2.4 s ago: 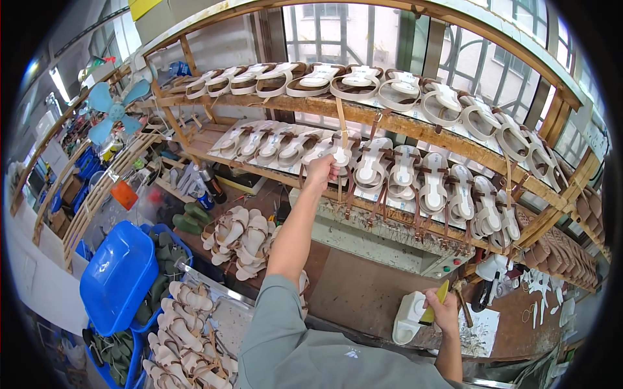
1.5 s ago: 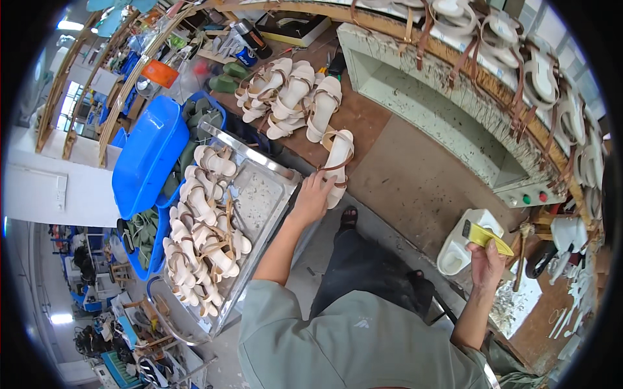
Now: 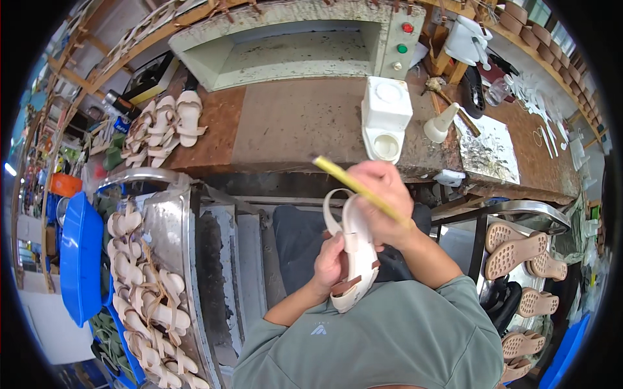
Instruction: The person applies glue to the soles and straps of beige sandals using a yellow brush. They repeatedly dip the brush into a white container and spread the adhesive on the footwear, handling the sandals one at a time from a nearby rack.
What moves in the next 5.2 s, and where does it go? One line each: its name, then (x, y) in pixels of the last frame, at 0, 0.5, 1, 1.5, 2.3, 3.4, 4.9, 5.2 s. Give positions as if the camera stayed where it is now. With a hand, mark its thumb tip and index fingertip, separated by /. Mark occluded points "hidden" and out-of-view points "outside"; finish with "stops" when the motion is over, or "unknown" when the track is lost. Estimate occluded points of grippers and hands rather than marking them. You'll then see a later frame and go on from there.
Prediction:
yellow glue brush: (358, 188) (407, 143) (402, 159) (419, 167) (407, 152) (405, 169) (423, 244) (428, 257)
beige sandal with brown strap: (354, 253) (339, 212) (339, 196) (341, 195) (348, 185) (363, 195) (374, 223) (376, 223)
left hand: (336, 233)/(368, 230) (318, 197)/(339, 191) (319, 185)/(339, 182) (319, 185)/(337, 182) (325, 175)/(346, 177) (335, 181)/(371, 182) (344, 196)/(373, 184) (348, 197)/(379, 185)
right hand: (356, 194)/(354, 170) (400, 144)/(400, 140) (400, 161)/(396, 151) (416, 163)/(415, 158) (401, 151)/(400, 150) (400, 175)/(403, 163) (415, 250)/(422, 238) (421, 264)/(426, 251)

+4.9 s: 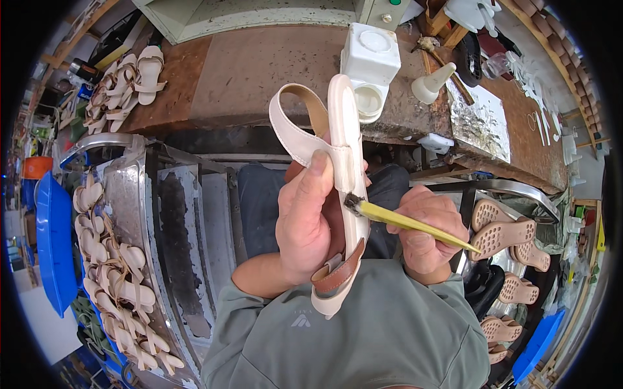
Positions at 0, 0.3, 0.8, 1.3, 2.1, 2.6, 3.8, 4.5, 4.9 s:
yellow glue brush: (409, 224) (414, 241) (422, 236) (425, 232) (416, 188) (368, 178) (429, 241) (422, 210) (466, 145)
beige sandal with brown strap: (346, 194) (348, 194) (347, 195) (350, 192) (343, 199) (266, 118) (236, 191) (237, 189) (239, 157)
left hand: (307, 154)/(348, 140) (311, 154)/(355, 141) (316, 157)/(363, 149) (316, 159)/(364, 151) (296, 162)/(355, 151) (208, 109)/(225, 60) (330, 209)/(330, 192) (318, 222)/(316, 195) (288, 180)/(285, 152)
right hand: (398, 229)/(409, 217) (404, 248)/(412, 233) (420, 251)/(423, 231) (417, 229)/(423, 215) (402, 194)/(412, 178) (356, 165)/(344, 178) (418, 259)/(425, 235) (404, 232)/(406, 204) (470, 145)/(461, 134)

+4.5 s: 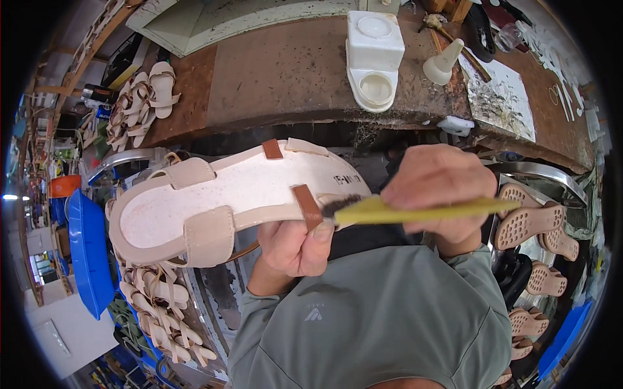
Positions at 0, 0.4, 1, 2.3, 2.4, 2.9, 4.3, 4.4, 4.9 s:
yellow glue brush: (419, 209) (471, 131) (394, 95) (408, 234) (413, 252) (412, 209) (421, 273) (430, 251) (469, 157)
beige sandal with brown strap: (241, 196) (243, 165) (276, 117) (301, 159) (302, 162) (292, 163) (229, 191) (229, 184) (272, 172)
left hand: (321, 221)/(318, 196) (292, 183)/(287, 156) (301, 120)/(303, 130) (304, 223)/(328, 215) (305, 224)/(334, 211) (302, 241)/(303, 155) (320, 231)/(309, 219) (315, 223)/(307, 211) (233, 209)/(269, 158)
right hand: (401, 232)/(400, 203) (475, 131)/(464, 119) (385, 97)/(385, 94) (392, 243)/(399, 221) (399, 263)/(406, 244) (400, 218)/(402, 205) (398, 277)/(404, 268) (408, 272)/(414, 242) (487, 140)/(476, 134)

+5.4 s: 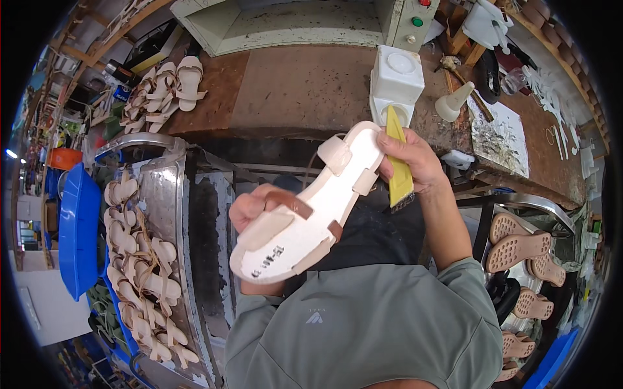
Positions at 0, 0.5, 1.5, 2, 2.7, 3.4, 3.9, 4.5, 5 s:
yellow glue brush: (397, 160) (414, 170) (417, 124) (415, 198) (439, 238) (464, 260) (440, 275) (425, 259) (460, 157)
beige sandal with brown strap: (311, 204) (315, 177) (349, 158) (350, 168) (357, 190) (365, 190) (347, 189) (330, 187) (303, 173)
left hand: (247, 213)/(264, 210) (306, 210)/(295, 190) (360, 178)/(366, 161) (375, 195)/(374, 165) (361, 224)/(368, 194) (357, 226)/(356, 196) (372, 213)/(371, 185) (356, 207)/(344, 184) (290, 200)/(266, 177)
right hand: (382, 133)/(377, 151) (410, 144)/(400, 165) (414, 120)/(410, 123) (412, 207)/(410, 195) (435, 248)/(437, 231) (459, 258)/(456, 258) (439, 269)/(437, 272) (419, 261)/(416, 250) (455, 137)/(443, 137)

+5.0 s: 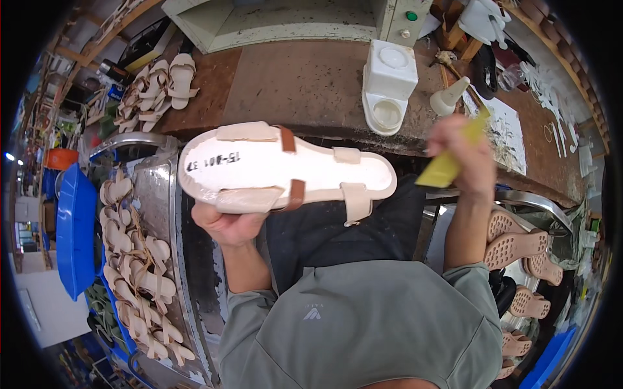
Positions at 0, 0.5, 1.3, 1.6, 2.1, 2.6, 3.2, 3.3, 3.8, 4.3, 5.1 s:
yellow glue brush: (454, 153) (395, 177) (416, 118) (404, 123) (416, 120) (402, 154) (432, 214) (435, 215) (432, 246) (447, 197) (443, 206)
beige sandal with brown strap: (287, 170) (280, 115) (295, 145) (306, 142) (334, 123) (342, 139) (358, 159) (360, 161) (355, 160) (363, 169) (354, 167)
left hand: (274, 199)/(249, 175) (274, 187)/(241, 149) (291, 172)/(300, 169) (302, 166)/(312, 169) (337, 159)/(345, 172) (351, 198)/(347, 205) (365, 229)/(356, 230) (368, 231)/(358, 232) (365, 229)/(357, 231) (370, 254)/(354, 253) (362, 246)/(347, 246)
right hand: (449, 131)/(436, 132) (380, 156)/(374, 172) (410, 117)/(408, 113) (398, 123)/(397, 120) (419, 123)/(415, 113) (397, 163)/(402, 147) (422, 219)/(427, 206) (428, 219)/(433, 207) (422, 254)/(426, 238) (441, 205)/(443, 188) (441, 216)/(437, 199)

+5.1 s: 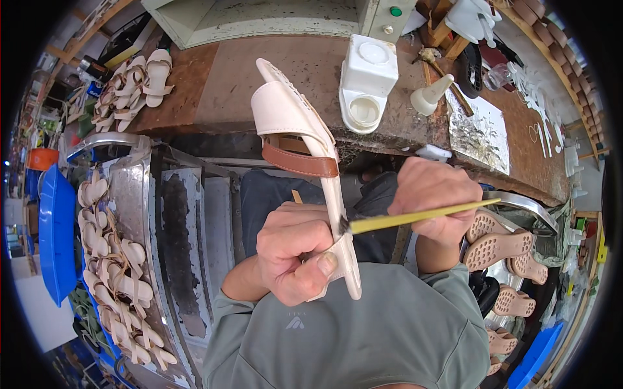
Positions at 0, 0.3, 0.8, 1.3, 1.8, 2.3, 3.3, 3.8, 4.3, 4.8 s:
yellow glue brush: (419, 215) (410, 232) (387, 129) (362, 221) (324, 152) (317, 27) outside outside outside (304, 97)
beige sandal with brown strap: (319, 173) (310, 171) (290, 179) (264, 116) (278, 73) outside outside outside outside hidden
beige sandal with brown strap: (157, 78) (157, 78) (157, 78) (157, 78) (157, 78) (157, 78) (157, 78) (157, 76) (198, 52) (308, 209)
left hand: (328, 259)/(313, 257) (319, 253)/(308, 250) (297, 281)/(309, 275) (257, 218)/(274, 209) (279, 169)/(284, 155) (103, 9)/(109, 8) outside (160, 97)/(159, 92) (176, 43)/(201, 49) (268, 218)/(299, 211)
right hand: (416, 226)/(412, 207) (402, 248)/(402, 228) (365, 147)/(371, 119) (345, 205)/(333, 222) (302, 146)/(302, 157) (294, 17)/(298, 32) outside outside outside (301, 100)/(293, 87)

